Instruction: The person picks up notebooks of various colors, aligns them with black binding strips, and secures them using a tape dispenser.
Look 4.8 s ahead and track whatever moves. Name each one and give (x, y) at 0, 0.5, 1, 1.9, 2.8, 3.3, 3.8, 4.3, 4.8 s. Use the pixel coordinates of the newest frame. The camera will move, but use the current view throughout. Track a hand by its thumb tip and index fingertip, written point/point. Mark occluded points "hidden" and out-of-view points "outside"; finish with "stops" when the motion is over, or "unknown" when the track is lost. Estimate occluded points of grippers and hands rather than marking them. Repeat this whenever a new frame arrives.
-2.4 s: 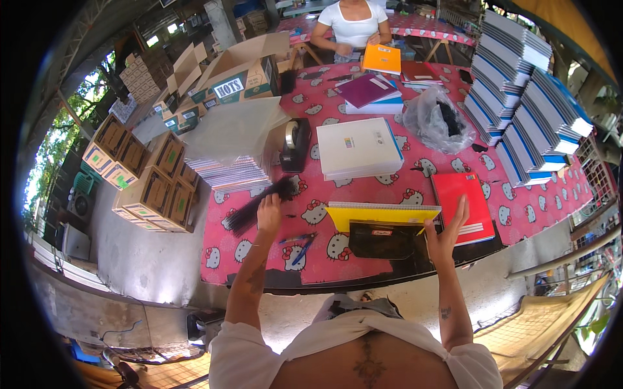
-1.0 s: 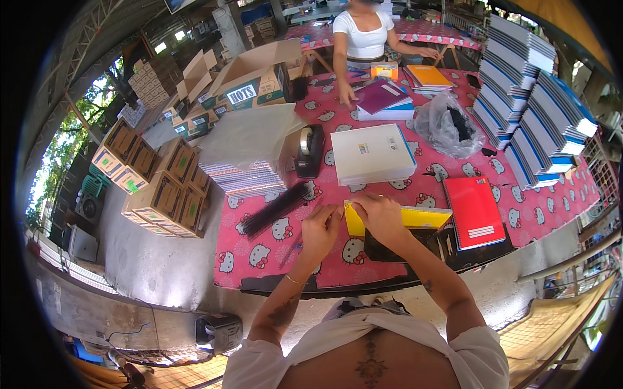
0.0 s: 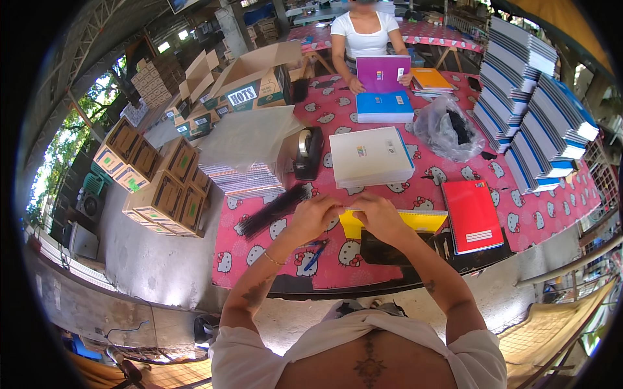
yellow notebook: (397, 221) (398, 220) (399, 222) (391, 217) (391, 217) (392, 217) (386, 215) (382, 214) (405, 224)
black spiral binding coil: (304, 213) (318, 214) (345, 208) (359, 202) (371, 199) (385, 201) (390, 202) (390, 203) (403, 211)
left hand: (339, 214)/(338, 206) (366, 236)/(348, 205) (361, 229)/(349, 197) (380, 218)/(369, 183) (389, 245)/(385, 217) (402, 215)/(395, 182) (417, 206)/(407, 169) (435, 220)/(435, 182) (360, 237)/(357, 227)
right hand: (357, 216)/(352, 208) (373, 212)/(368, 208) (379, 218)/(372, 209) (386, 213)/(387, 198) (415, 225)/(411, 214) (413, 223)/(410, 214) (412, 225)/(410, 215) (412, 229)/(410, 219) (379, 271)/(377, 257)

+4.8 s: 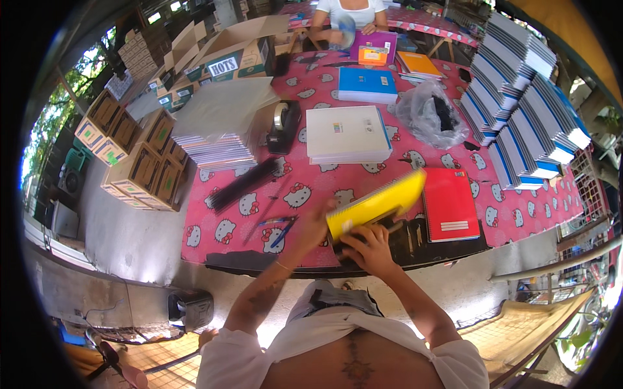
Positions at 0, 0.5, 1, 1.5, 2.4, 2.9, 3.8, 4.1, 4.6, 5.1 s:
yellow notebook: (377, 205) (385, 204) (382, 202) (436, 179) (452, 202) stops
white notebook: (347, 131) (347, 131) (347, 131) (347, 131) (351, 129) (346, 132) (394, 198) (398, 199) (366, 199) (374, 198)
blue-handled pliers: (281, 229) (306, 209) (319, 201) (303, 214) (297, 217) stops
black slotted notebook stand: (370, 236) (359, 227) stops
black spiral binding coil: (376, 192) (390, 195) (387, 195) (478, 174) (428, 205) (429, 203) hidden hidden hidden hidden
left hand: (330, 215)/(328, 205) (299, 202)/(304, 201) (314, 190)/(327, 197) (299, 220)/(302, 210) (347, 153)/(351, 144) (340, 150)/(342, 141) (349, 183)/(355, 171) (355, 182)/(359, 172) (331, 193)/(329, 179) (301, 188)/(302, 177)
right hand: (348, 252)/(345, 238) (349, 184)/(353, 179) (346, 186)/(349, 182) (473, 181)/(475, 174) (451, 177)/(458, 172) (399, 137)/(378, 149) (421, 219)/(421, 208) (422, 220)/(422, 212) (385, 221)/(392, 208) (341, 196)/(340, 174)

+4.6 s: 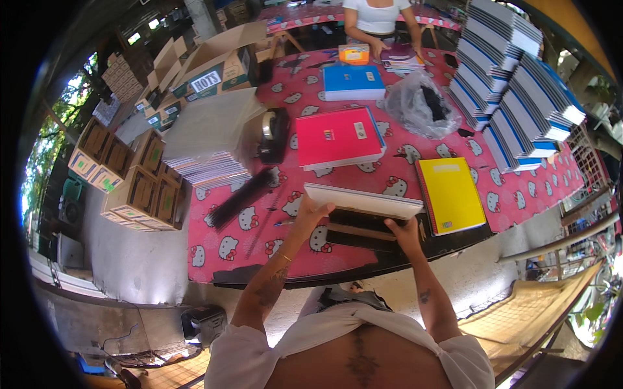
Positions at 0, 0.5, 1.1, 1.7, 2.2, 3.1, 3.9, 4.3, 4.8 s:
black spiral binding coil: hidden (267, 201) (270, 207) (271, 204) (273, 198) (304, 188) (321, 187) (339, 183) (347, 182)
left hand: (327, 200)/(323, 186) (296, 200)/(295, 188) (304, 197)/(304, 194) (315, 196)/(310, 186) (313, 196)/(308, 190) (335, 208)/(319, 176) (355, 233)/(348, 203) (365, 226)/(352, 193) (367, 224)/(360, 193)
right hand: (385, 220)/(391, 207) (337, 205)/(333, 182) (325, 191)/(323, 186) (324, 195)/(324, 190) (330, 197)/(325, 189) (350, 193)/(347, 187) (369, 199)/(363, 186) (372, 202)/(372, 170) (386, 204)/(383, 196)

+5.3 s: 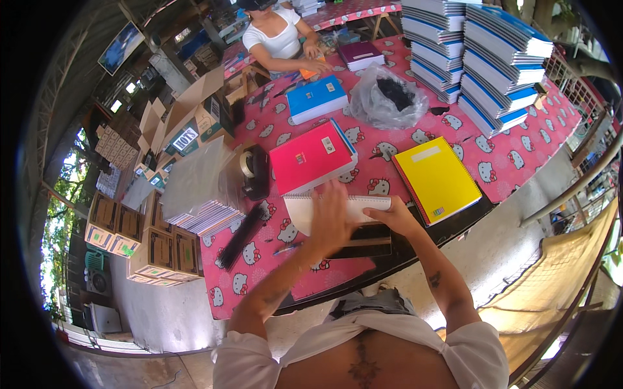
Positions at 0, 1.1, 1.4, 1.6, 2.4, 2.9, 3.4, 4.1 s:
white notebook: (339, 210) (337, 210) (360, 217) (358, 213) (370, 215) (364, 214) (429, 177) (434, 179)
blue-handled pliers: (290, 249) (290, 249) (290, 249) (295, 251) (302, 236) (277, 256) stops
black slotted notebook stand: (360, 240) (359, 243) (373, 238) (357, 241) stops
black spiral binding coil: (335, 196) (339, 203) (364, 220) (356, 206) (369, 208) (359, 210) (403, 187) (401, 185)
left hand: (355, 222)/(338, 193) (360, 240)/(339, 212) (308, 240)/(305, 229) (295, 257)/(289, 244) (298, 241)/(299, 231) (345, 218)/(343, 201) (412, 179)/(405, 166) (338, 167)/(334, 157)
right hand: (364, 212)/(363, 205) (367, 222)/(367, 213) (344, 272)/(340, 261) (327, 248)/(316, 235) (317, 220)/(319, 212) (470, 183)/(472, 176) (465, 189)/(464, 181) (498, 178)/(493, 182)

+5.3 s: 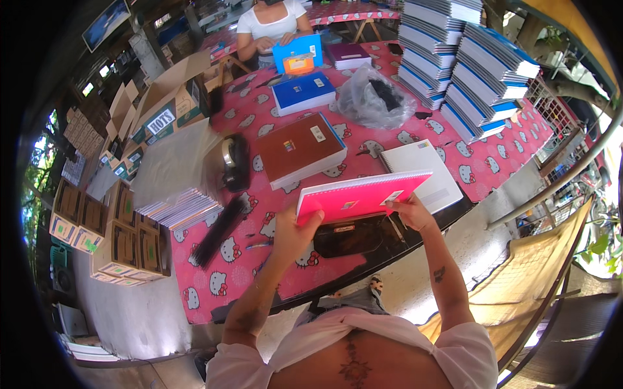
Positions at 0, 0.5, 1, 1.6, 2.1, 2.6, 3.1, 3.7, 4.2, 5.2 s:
pink notebook: (360, 197) (342, 209) (342, 208) (342, 208) (342, 209) (341, 209) (336, 205) (339, 205) (341, 204) (351, 203)
black spiral binding coil: hidden hidden (219, 233) (247, 233) (246, 231) (246, 224) (248, 216) (272, 206) (290, 198) (326, 198)
left hand: (321, 215)/(318, 207) (297, 224)/(284, 208) (240, 211)/(235, 203) (280, 217)/(277, 210) (277, 211)/(272, 203) (285, 212)/(282, 204) (289, 209)/(285, 199) (314, 224)/(292, 195) (321, 225)/(303, 195) (331, 207)/(320, 182)
right hand: (388, 203)/(385, 194) (365, 219)/(374, 203) (309, 224)/(305, 202) (297, 206)/(296, 202) (297, 208)/(294, 204) (302, 210)/(296, 202) (325, 206)/(317, 196) (327, 202)/(320, 195) (331, 202)/(324, 192) (377, 197)/(374, 167)

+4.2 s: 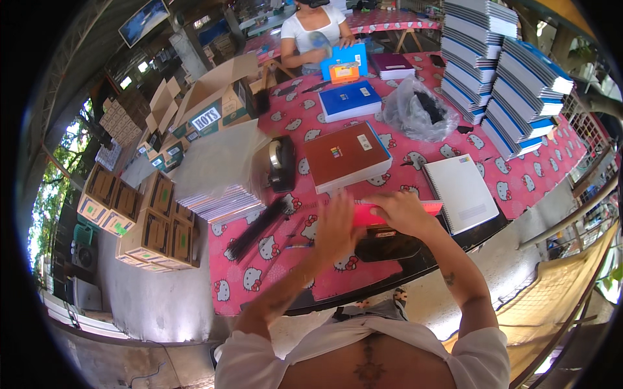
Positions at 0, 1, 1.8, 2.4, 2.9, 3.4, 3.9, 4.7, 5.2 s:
pink notebook: (385, 212) (396, 212) (380, 211) (377, 211) (374, 210) (376, 207) (408, 219) (414, 219) (405, 201)
blue-handled pliers: (304, 247) (304, 247) (304, 247) (304, 247) (304, 247) (304, 247) (304, 247) (348, 240) (326, 256)
black slotted notebook stand: (386, 244) (386, 244) (386, 244) (390, 243) (389, 242) (389, 241) (406, 249) (390, 246) (390, 246)
black spiral binding coil: (336, 203) (371, 205) (374, 197) (377, 200) (380, 198) (380, 196) (406, 211) (417, 209) (421, 179)
left hand: (363, 232)/(348, 201) (375, 214)/(367, 190) (391, 216)/(371, 185) (403, 225)/(391, 190) (418, 224)/(406, 188) (425, 241)/(418, 207) (337, 246)/(332, 233) (335, 234)/(351, 231) (326, 256)/(327, 246)
right hand: (376, 210)/(370, 199) (420, 208)/(419, 179) (407, 214)/(400, 202) (408, 213)/(402, 207) (405, 214)/(400, 208) (407, 213)/(402, 208) (381, 262)/(373, 248) (359, 215)/(364, 210) (436, 193)/(439, 175)

